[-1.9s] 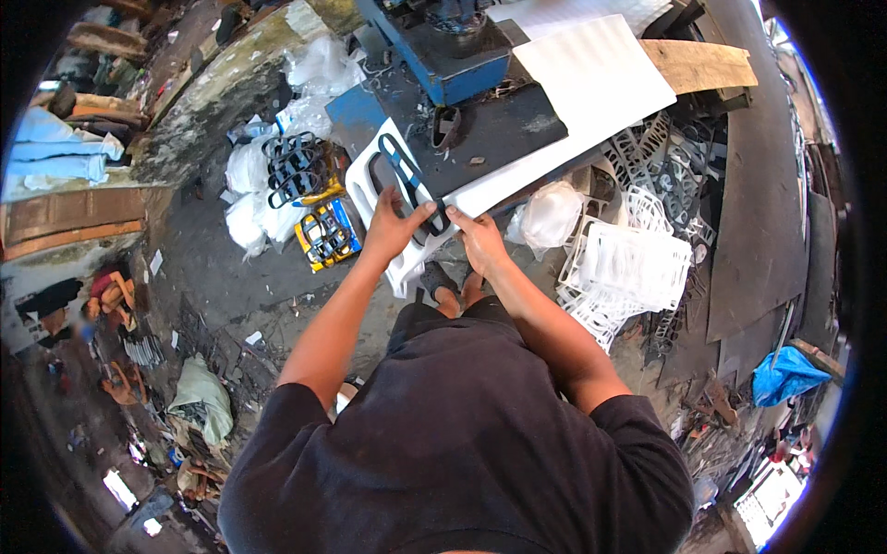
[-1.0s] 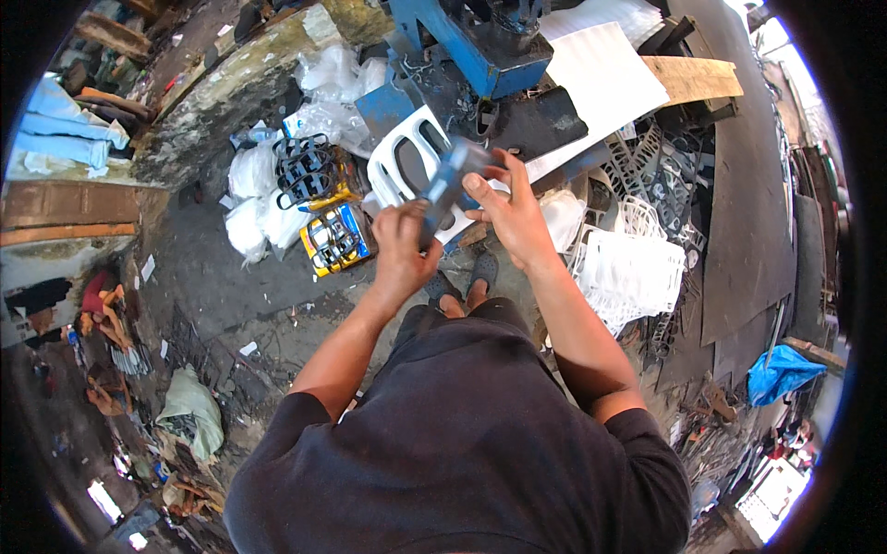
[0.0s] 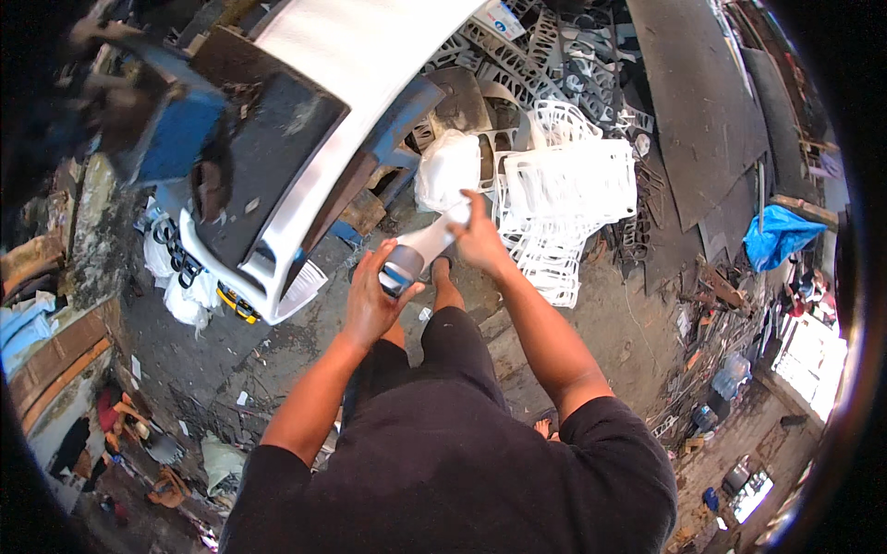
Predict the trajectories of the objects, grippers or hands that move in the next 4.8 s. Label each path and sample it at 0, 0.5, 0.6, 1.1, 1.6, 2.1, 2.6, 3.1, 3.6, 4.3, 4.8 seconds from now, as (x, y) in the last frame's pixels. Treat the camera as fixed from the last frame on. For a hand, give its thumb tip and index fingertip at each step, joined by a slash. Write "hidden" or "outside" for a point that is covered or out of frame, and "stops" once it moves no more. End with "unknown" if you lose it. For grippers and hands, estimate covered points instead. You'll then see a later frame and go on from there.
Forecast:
blue metal sole-shaped cutting die: (403, 269) (379, 284) (373, 280) (403, 245) (369, 249) (279, 304) (211, 228) (234, 214) (262, 202) hidden hidden
long white foam sheet with cutouts: (322, 173) (322, 173) (322, 173) (322, 173) (341, 190) (293, 205) (323, 213) (326, 213) (326, 220) (311, 220) (312, 223)
white foam insole cutouts: (438, 235) (450, 171) (448, 170) hidden hidden hidden hidden hidden hidden hidden hidden
left hand: (421, 289)/(389, 244) (404, 292)/(366, 279) (398, 289)/(362, 280) (428, 270)/(383, 243) (300, 213)/(293, 216) (242, 243)/(255, 237) (229, 232)/(235, 223) (233, 230)/(243, 220) (240, 208)/(245, 199) (217, 156)/(216, 145) (221, 155)/(226, 146)
right hand: (453, 224)/(460, 205) (458, 174)/(454, 161) (457, 171)/(458, 157) (441, 205)/(410, 194) (372, 277)/(378, 222) (282, 345)/(288, 280) (238, 269)/(217, 232) (249, 264)/(234, 233) (340, 173)/(342, 182) (307, 221)/(306, 206) (304, 236)/(310, 205)

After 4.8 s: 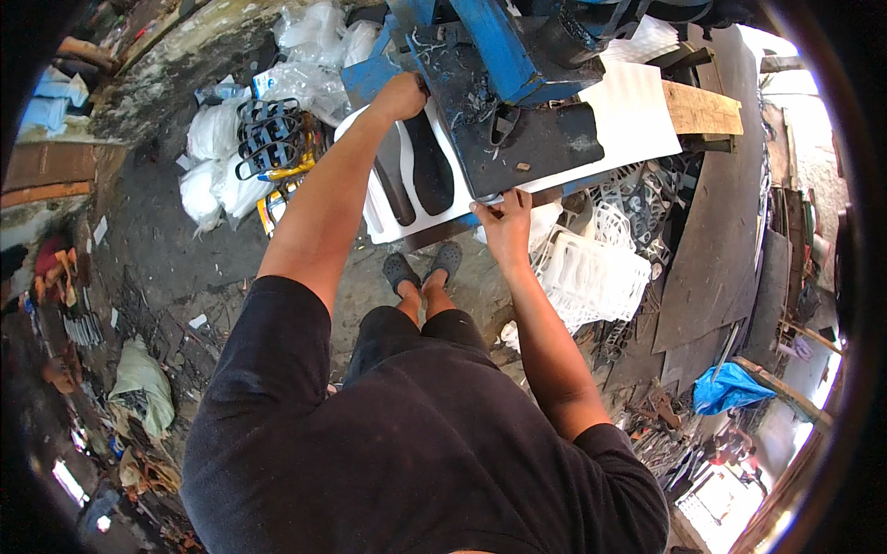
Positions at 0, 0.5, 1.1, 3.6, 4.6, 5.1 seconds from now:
blue metal sole-shaped cutting die: hidden hidden hidden hidden (417, 181) (387, 176)
long white foam sheet with cutouts: (462, 201) (464, 199) (455, 202) (502, 167) (489, 204) (474, 198)
left hand: (423, 93)/(426, 88) (409, 80)/(411, 67) (411, 100)/(435, 115) (585, 198)/(616, 187) (466, 218)/(413, 186) (404, 227)/(396, 193)
right hand: (476, 208)/(497, 189) (484, 207)/(505, 193) (522, 182)/(514, 185) unknown

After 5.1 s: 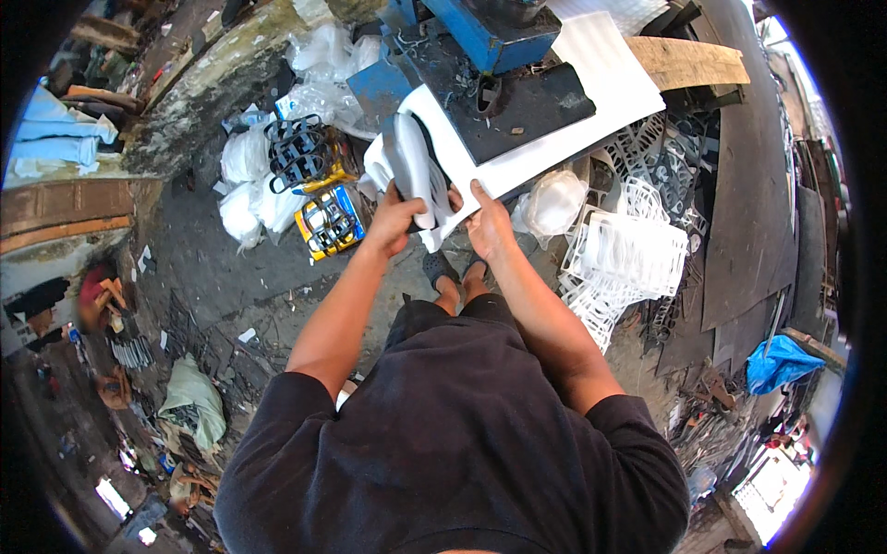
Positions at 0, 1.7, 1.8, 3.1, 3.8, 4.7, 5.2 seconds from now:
blue metal sole-shaped cutting die: (402, 163) (527, 245) (522, 248) (620, 179) (525, 213) (433, 133) (437, 149)
long white foam sheet with cutouts: (485, 173) (526, 112) (526, 112) (498, 172) (441, 158) (493, 179) (506, 176)
white foam insole cutouts: (419, 169) (574, 204) (571, 203) hidden hidden hidden hidden
left hand: (422, 207)/(413, 179) (536, 267)/(521, 223) (532, 269)/(516, 226) (455, 164)/(451, 167) (381, 192)/(384, 186) (422, 160)/(427, 160) (416, 163)/(418, 162)
right hand: (473, 183)/(464, 181) (581, 214)/(589, 203) (576, 207)/(584, 196) (637, 192)/(615, 180) (522, 236)/(530, 209) (425, 177)/(440, 145) (554, 153)/(552, 163)

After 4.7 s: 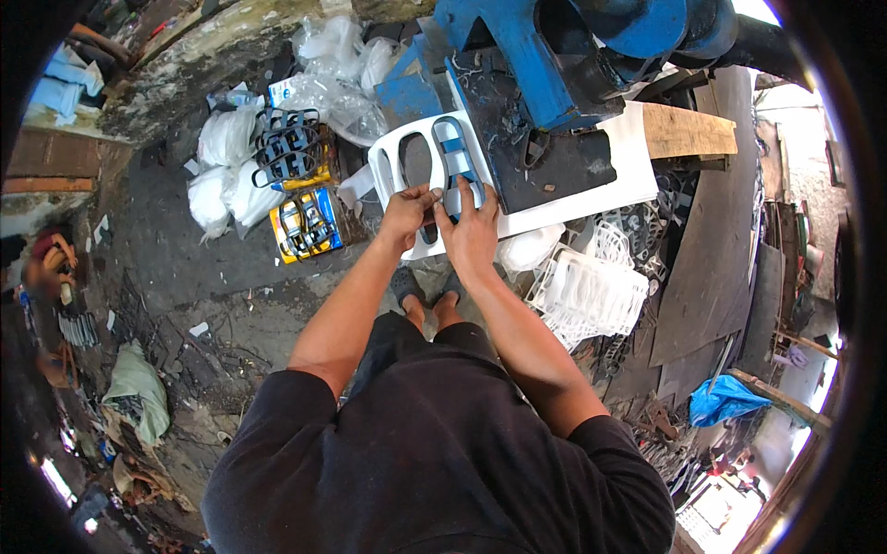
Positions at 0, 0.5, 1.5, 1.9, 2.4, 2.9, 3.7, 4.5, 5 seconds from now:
long white foam sheet with cutouts: (499, 219) (513, 217) (484, 221) (486, 199) (490, 207) (484, 212) (486, 218) (468, 200) (468, 200)
left hand: (438, 190)/(441, 189) (431, 192)/(432, 190) (448, 111)/(448, 106) (457, 119)/(459, 109) (459, 109)/(461, 102) (454, 108)/(453, 103) (448, 119)/(462, 136) (459, 86)/(445, 83) unknown
right hand: (442, 210)/(464, 180) (561, 204)/(553, 211) (515, 219)/(512, 211) (519, 219)/(518, 203) (516, 225)/(534, 213) (494, 225)/(517, 208) (525, 213)/(516, 218) (564, 202)/(562, 200) unknown

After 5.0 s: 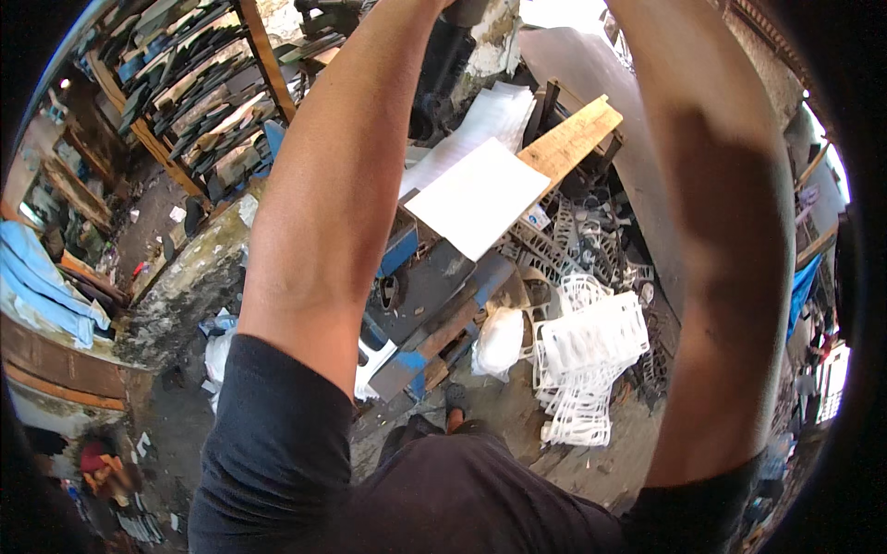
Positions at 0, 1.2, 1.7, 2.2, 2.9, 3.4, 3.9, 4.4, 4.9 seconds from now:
blue metal sole-shaped cutting die: hidden hidden hidden hidden (369, 352) (318, 369) (403, 372) (461, 368) (499, 382)
long white foam sheet with cutouts: (371, 360) (371, 360) (371, 360) (336, 337) (429, 344) (416, 355) (404, 341) stops
white foam insole cutouts: hidden hidden hidden hidden hidden (330, 365) (398, 361) (469, 353) hidden
right hand: outside (547, 111)/(554, 91) (475, 223)/(484, 219) (443, 314)/(441, 312) (410, 357)/(406, 357) (420, 339)/(422, 337) (395, 348)/(417, 326) (469, 363)/(473, 349) (507, 361)/(504, 367)

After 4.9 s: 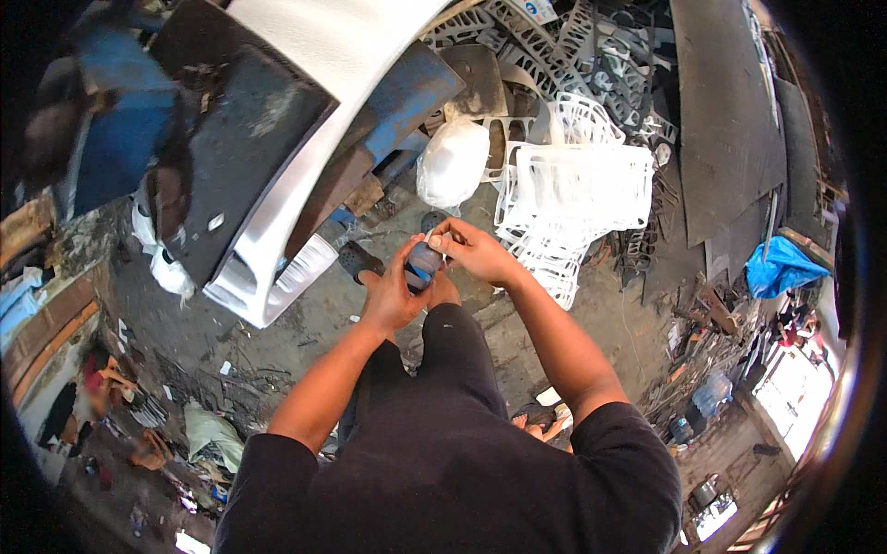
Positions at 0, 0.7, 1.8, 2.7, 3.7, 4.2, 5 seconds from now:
blue metal sole-shaped cutting die: (421, 265) (409, 244) (427, 187) (422, 190) (457, 176) (427, 181) (413, 196)
left hand: (432, 284)/(416, 239) (422, 258)/(404, 224) (436, 188)/(428, 169) (436, 189)/(424, 172) (461, 191)/(457, 155) (442, 182)/(428, 159) (426, 190)/(416, 168)
right hand: (434, 238)/(434, 238) (471, 166)/(468, 150) (446, 172)/(462, 148) (440, 141)/(458, 152) (493, 153)/(496, 151) (468, 166)/(475, 153) (438, 171)/(434, 153)

